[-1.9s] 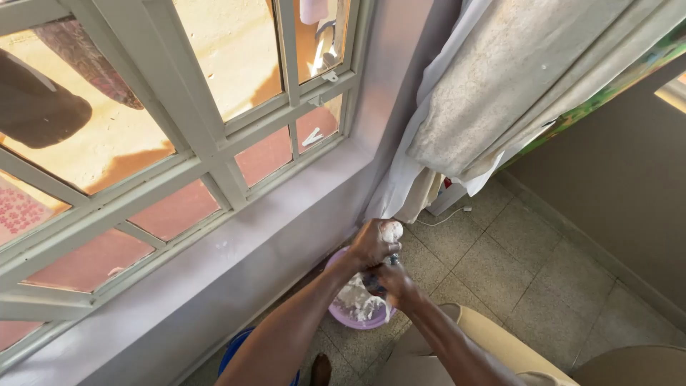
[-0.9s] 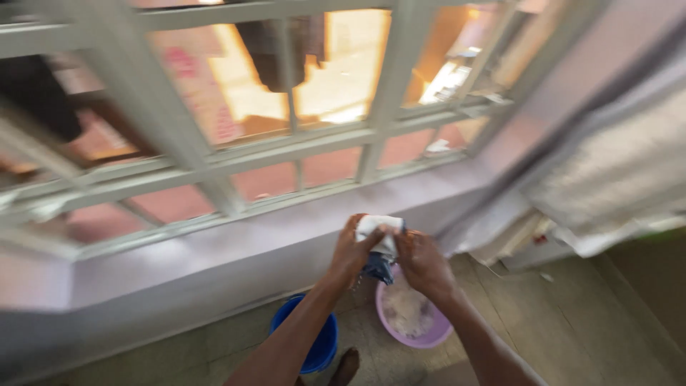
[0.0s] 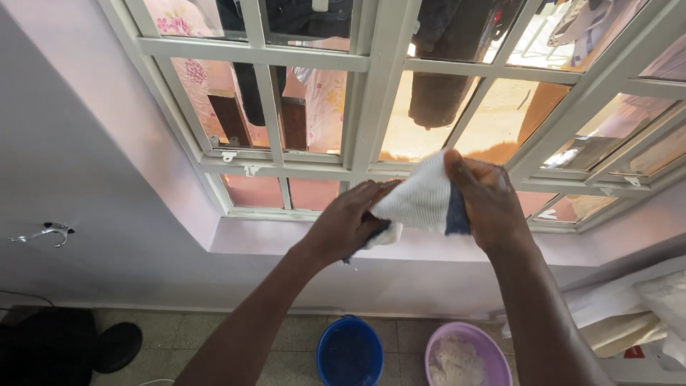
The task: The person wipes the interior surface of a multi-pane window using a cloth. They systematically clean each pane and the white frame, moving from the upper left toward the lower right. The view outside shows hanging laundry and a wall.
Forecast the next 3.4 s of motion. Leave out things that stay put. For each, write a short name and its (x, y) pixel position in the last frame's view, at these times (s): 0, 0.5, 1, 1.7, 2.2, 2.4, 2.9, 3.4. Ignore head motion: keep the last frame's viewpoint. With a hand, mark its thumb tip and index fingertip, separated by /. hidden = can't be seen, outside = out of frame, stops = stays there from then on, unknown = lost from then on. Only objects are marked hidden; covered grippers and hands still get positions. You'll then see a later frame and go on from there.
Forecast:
navy and white cleaning cloth: (418, 204) (351, 176) (333, 127) (250, 82) outside outside outside outside
left hand: (392, 221)/(401, 181) (343, 118)/(358, 149) (296, 54)/(313, 110) (229, 31)/(215, 17) outside outside unknown
right hand: (452, 152)/(447, 196) (405, 124)/(427, 106) (386, 130)/(393, 103) (270, 47)/(262, 55) outside outside outside unknown

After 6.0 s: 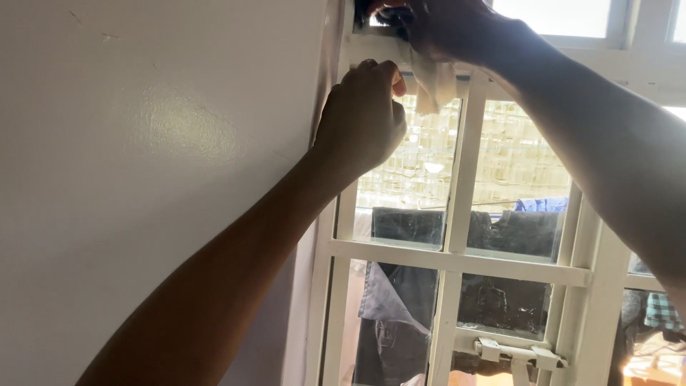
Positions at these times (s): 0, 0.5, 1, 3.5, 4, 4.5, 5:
navy and white cleaning cloth: (402, 30) (396, 39) (391, 46) hidden hidden outside (521, 9)
left hand: (382, 106)/(397, 96) (374, 102)/(393, 97) (379, 107)/(397, 103) (382, 132)/(386, 105) (380, 114)/(389, 93) (410, 114)/(429, 60) (422, 102)/(439, 63)

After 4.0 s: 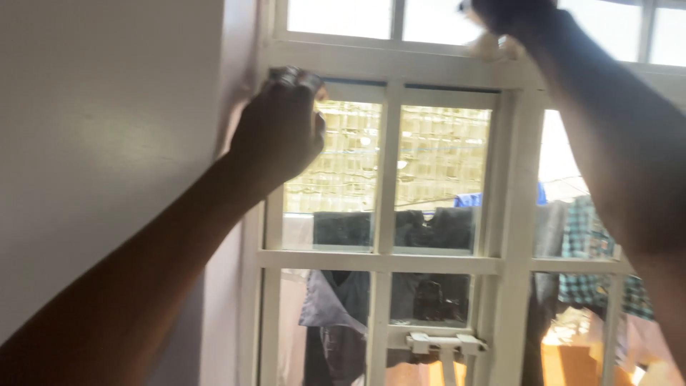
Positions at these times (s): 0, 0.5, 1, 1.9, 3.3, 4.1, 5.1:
navy and white cleaning cloth: hidden (470, 9) (430, 29) (443, 55) (348, 87) (391, 73) (386, 113)
left hand: (312, 121)/(320, 102) (341, 121)/(354, 72) (351, 109)/(364, 75) (352, 104)/(366, 74) (310, 13)/outside (298, 95)/(323, 67) (310, 91)/(306, 100)

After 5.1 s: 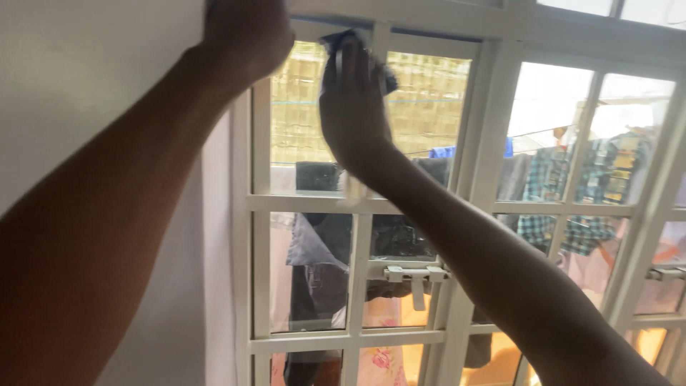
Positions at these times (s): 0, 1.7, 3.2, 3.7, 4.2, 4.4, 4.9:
navy and white cleaning cloth: (354, 56) (348, 80) (341, 183) (367, 170) (393, 192) (439, 113) (423, 107)
right hand: (343, 92)/(342, 51) (335, 129)/(341, 80) (366, 190)/(324, 185) (378, 163)/(377, 166) (406, 199)/(371, 196) (443, 104)/(429, 95) (440, 120)/(409, 71)

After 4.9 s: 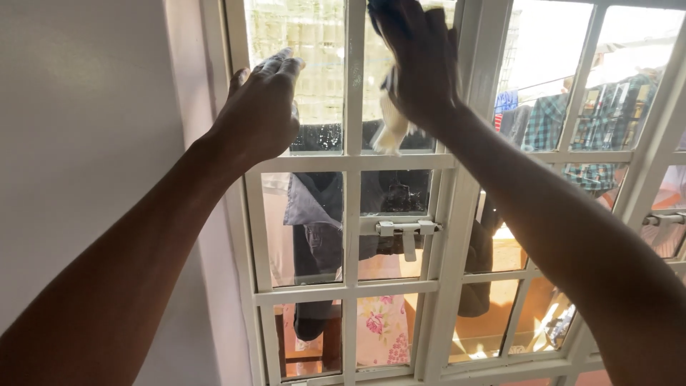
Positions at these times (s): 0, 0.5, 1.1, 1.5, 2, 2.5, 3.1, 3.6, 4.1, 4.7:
navy and white cleaning cloth: (394, 48) (389, 39) (407, 110) (381, 103) (377, 71) (426, 145) (391, 142) (437, 138) (459, 153) (455, 91)
left hand: (276, 109)/(299, 60) (302, 112)/(324, 61) (304, 148)/(326, 111) (290, 156)/(326, 105) (311, 143)/(336, 91) (303, 147)/(334, 99) (310, 145)/(331, 99) (281, 152)/(324, 108) (274, 154)/(315, 114) (276, 154)/(314, 114)
right hand: (413, 61)/(375, 8) (402, 58)/(368, 4) (415, 114)/(396, 114) (373, 105)/(369, 79) (368, 24)/(377, 16) (413, 143)/(401, 145) (380, 131)/(375, 122) (436, 114)/(408, 125) (458, 146)/(446, 146) (455, 61)/(435, 56)

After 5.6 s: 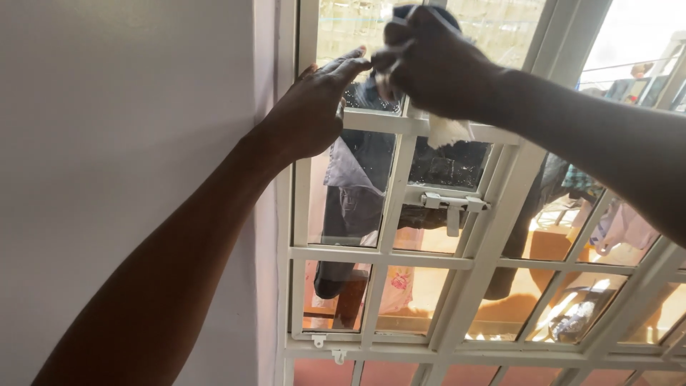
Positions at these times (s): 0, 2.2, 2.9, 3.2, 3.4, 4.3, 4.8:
navy and white cleaning cloth: (423, 64) outside (439, 113) (508, 124) (453, 163) (455, 151) (490, 167)
left hand: (315, 116)/(371, 61) (292, 115)/(293, 68) (338, 132)/(365, 99) (335, 144)/(359, 113) (335, 137)/(360, 105) (342, 123)/(361, 101) (339, 124)/(356, 111)
right hand: (396, 82)/(407, 85) outside (435, 140)/(426, 117) (508, 153)/(498, 120) (462, 177)/(447, 159) (470, 175)/(447, 157) (494, 186)/(478, 175)

